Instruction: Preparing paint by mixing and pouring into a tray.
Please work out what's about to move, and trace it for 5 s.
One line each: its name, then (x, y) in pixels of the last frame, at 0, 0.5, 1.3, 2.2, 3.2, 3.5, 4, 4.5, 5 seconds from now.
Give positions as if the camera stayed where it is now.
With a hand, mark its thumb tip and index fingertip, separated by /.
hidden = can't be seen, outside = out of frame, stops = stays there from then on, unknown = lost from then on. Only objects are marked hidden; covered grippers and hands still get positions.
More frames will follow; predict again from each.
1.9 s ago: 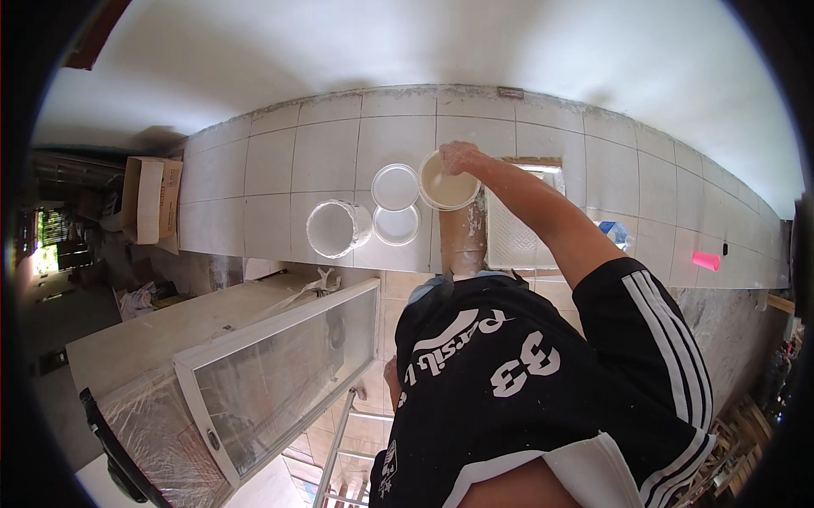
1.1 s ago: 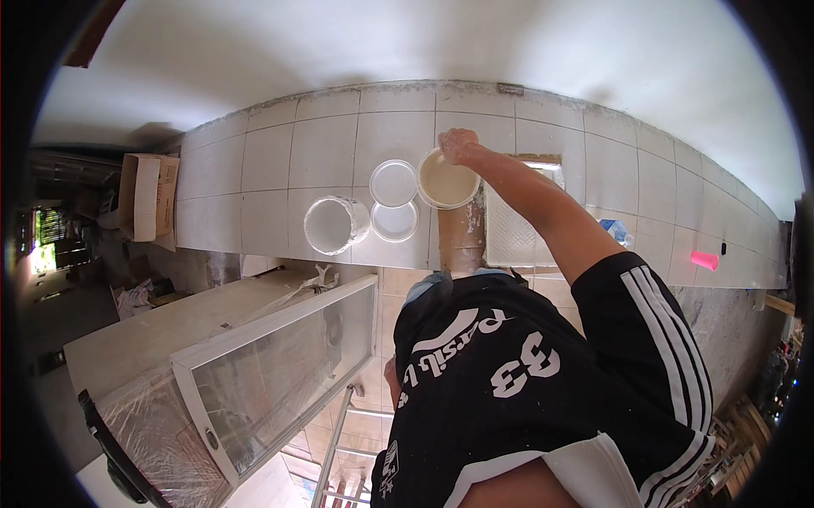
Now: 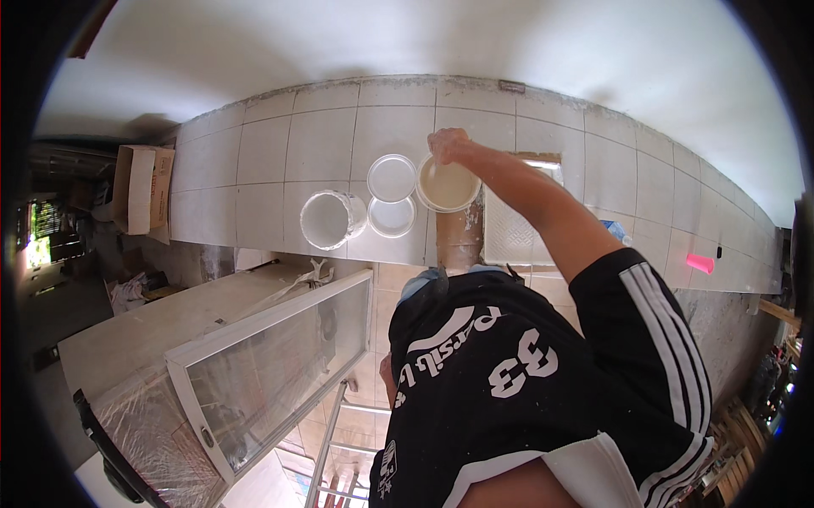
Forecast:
paint-coated metal stirring rod: hidden hidden (447, 186) (469, 216) (470, 217) (476, 215) (477, 208) (479, 206) (489, 206)
left hand: (388, 359)/(391, 359) (388, 355)/(390, 355) (384, 353)/(386, 354) (357, 306)/(359, 308) (338, 343)/(339, 343) (343, 292)/(344, 287) (421, 165)/(407, 167) (419, 189)/(404, 191) (419, 184)/(413, 186)
right hand: (443, 163)/(442, 160) (441, 158)/(440, 153) (450, 173)/(452, 167) (475, 234)/(478, 229) (471, 231)/(468, 226) (477, 228)/(474, 223) (495, 233)/(488, 229) (483, 230)/(481, 225) (496, 224)/(494, 217)

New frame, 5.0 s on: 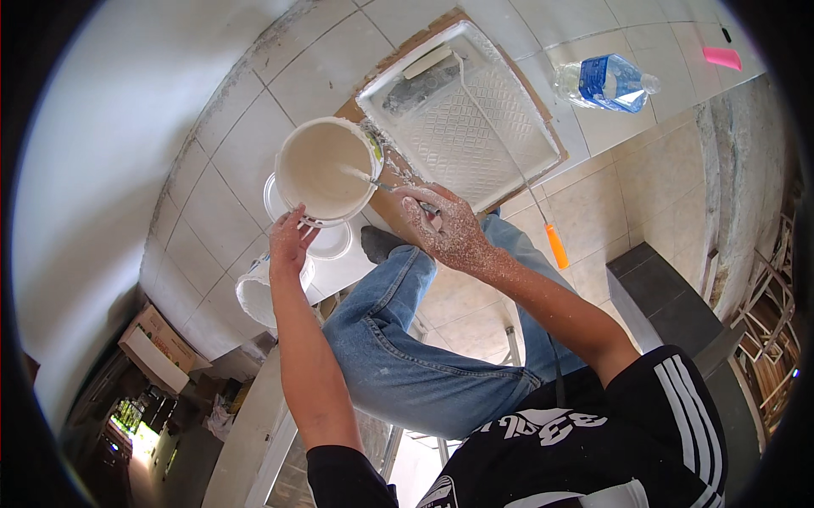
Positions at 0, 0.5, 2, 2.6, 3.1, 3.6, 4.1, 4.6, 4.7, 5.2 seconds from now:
white paint bucket with printed label: (328, 170) (343, 148) (382, 103) (378, 113) (385, 110) (390, 102) (405, 99) (402, 97) (404, 96) (401, 85)
paint-coated metal stirring rod: (382, 185) (395, 180) (424, 168) (426, 155) (434, 142) (424, 146) (436, 157) (419, 150) (418, 149) (415, 137)
left hand: (301, 206)/(303, 208) (305, 173)/(298, 176) (362, 133)/(338, 124) (344, 148)/(326, 140) (366, 139)/(343, 129) (386, 131)/(361, 116) (402, 121)/(379, 107) (400, 121)/(380, 107) (400, 121)/(380, 107) (394, 119)/(374, 108)
right hand: (410, 206)/(403, 193) (447, 210)/(436, 195) (460, 195)/(451, 183) (458, 192)/(452, 180) (464, 179)/(457, 169) (455, 175)/(448, 165) (461, 188)/(454, 177) (438, 169)/(432, 164) (439, 169)/(432, 164) (434, 157)/(425, 153)

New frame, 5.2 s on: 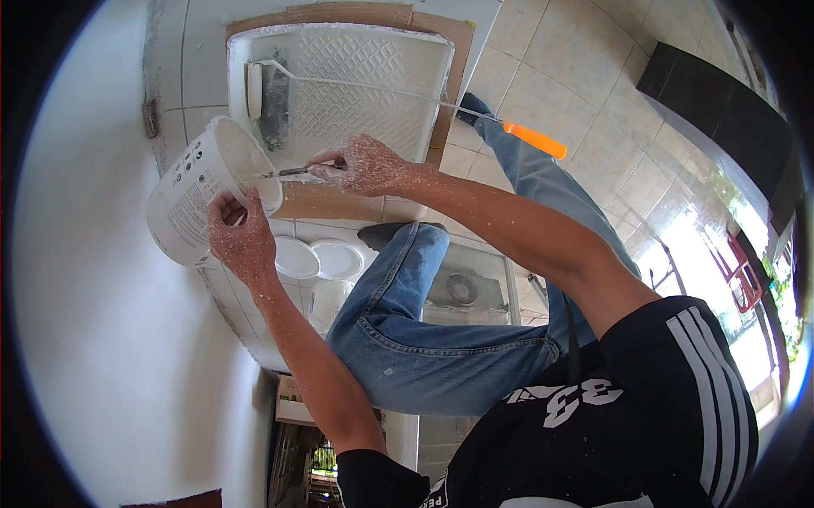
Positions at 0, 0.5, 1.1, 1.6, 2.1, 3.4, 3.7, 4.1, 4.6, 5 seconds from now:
white paint bucket with printed label: (212, 189) (215, 193) (222, 188) (224, 188) (228, 186) stops
paint-coated metal stirring rod: (290, 171) (296, 177) (314, 177) (332, 179) (314, 172) (338, 168) (313, 169) (348, 147) (317, 164) (349, 159)
left hand: (253, 189)/(237, 194) (259, 188)/(245, 196) (272, 182)/(255, 189) (273, 184)/(256, 190) stops
right hand: (316, 172)/(316, 168) (324, 177)/(324, 170) (342, 177)/(340, 173) (364, 182)/(362, 177) (341, 171)/(339, 165) (389, 168)/(387, 163) (356, 167)/(366, 166) (413, 154)/(412, 150) (363, 168)/(373, 163) (411, 165)/(411, 162)

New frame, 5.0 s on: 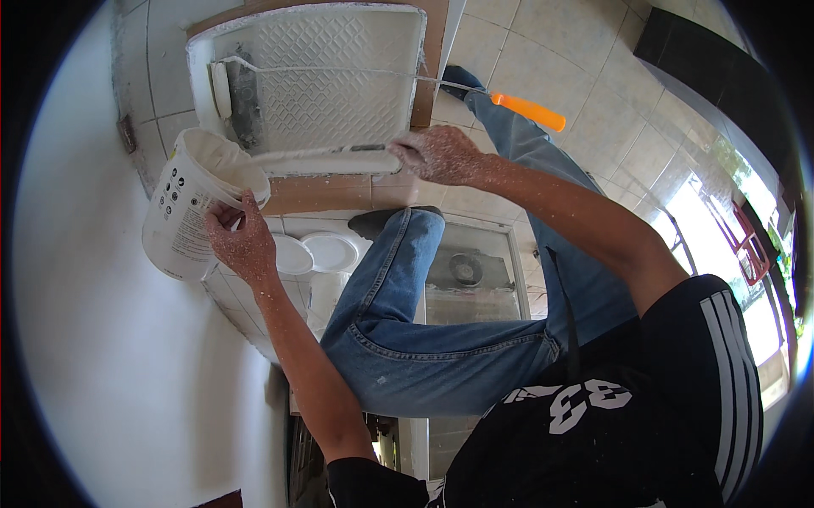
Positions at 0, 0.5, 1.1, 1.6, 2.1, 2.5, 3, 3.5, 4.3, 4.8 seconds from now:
paint-coated metal stirring rod: (324, 151) (302, 153) (294, 170) (325, 131) (294, 163) (325, 127) (294, 156) (312, 158) (316, 158) (312, 135)
right hand: (392, 151)/(394, 147) (363, 154)/(373, 147) (345, 166)/(359, 161) (399, 127)/(406, 126) (346, 154)/(363, 151) (402, 127)/(413, 120) (345, 150)/(363, 146) (375, 153)/(389, 153) (382, 154)/(395, 155) (385, 135)/(395, 134)

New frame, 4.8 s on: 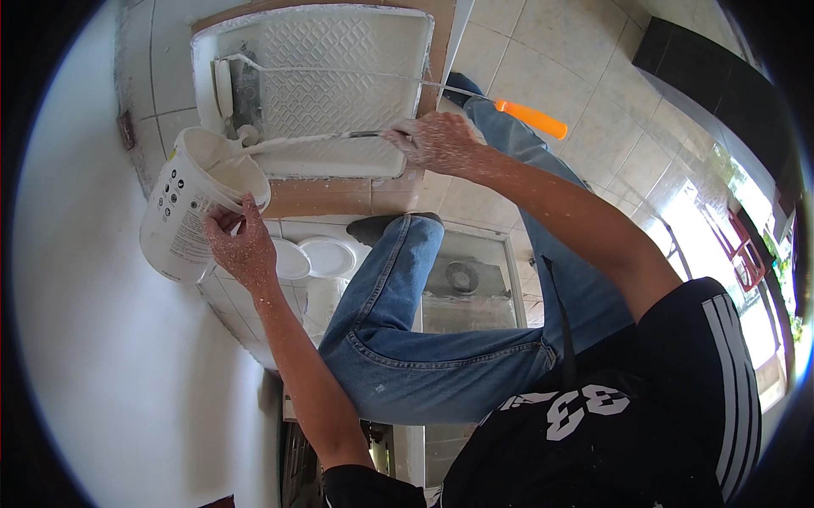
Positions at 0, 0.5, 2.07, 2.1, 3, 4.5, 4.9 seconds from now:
paint-coated metal stirring rod: (313, 138) (304, 170) (317, 138) (323, 137) (334, 136) (296, 167) (330, 130)
right hand: (387, 140)/(397, 140) (359, 164)/(379, 165) (381, 144)/(399, 145) (391, 144)/(408, 146) (422, 145)/(436, 147) (350, 166)/(354, 156) (411, 136)/(415, 131)

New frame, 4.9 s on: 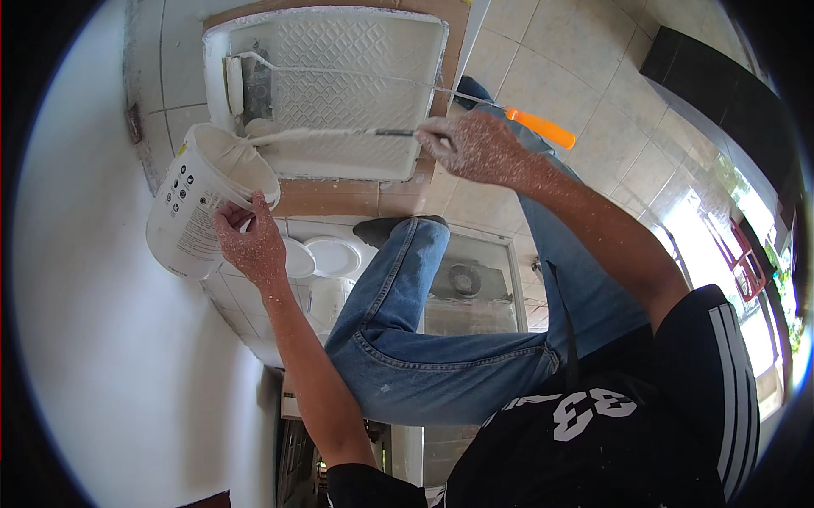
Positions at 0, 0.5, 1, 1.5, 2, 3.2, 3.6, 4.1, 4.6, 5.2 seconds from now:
paint-coated metal stirring rod: (341, 132) (345, 137) (313, 172) (327, 161) (346, 125) (325, 139) (352, 164) (321, 181) (307, 170) (340, 158)
left hand: (261, 193)/(243, 204) (261, 190)/(243, 201) (261, 190)/(244, 201) (260, 193)/(243, 203) (261, 194)/(242, 204) (260, 193)/(243, 203) (261, 194)/(244, 204) (261, 194)/(243, 204) (259, 195)/(242, 206) (236, 216)/(222, 228)
right hand: (422, 141)/(425, 136) (429, 145)/(433, 140) (368, 177)/(374, 169) (400, 161)/(405, 161) (435, 136)/(440, 131) (393, 150)/(400, 151) (429, 188)/(432, 195) (379, 206)/(376, 229) (372, 198)/(366, 224) (422, 196)/(420, 222)

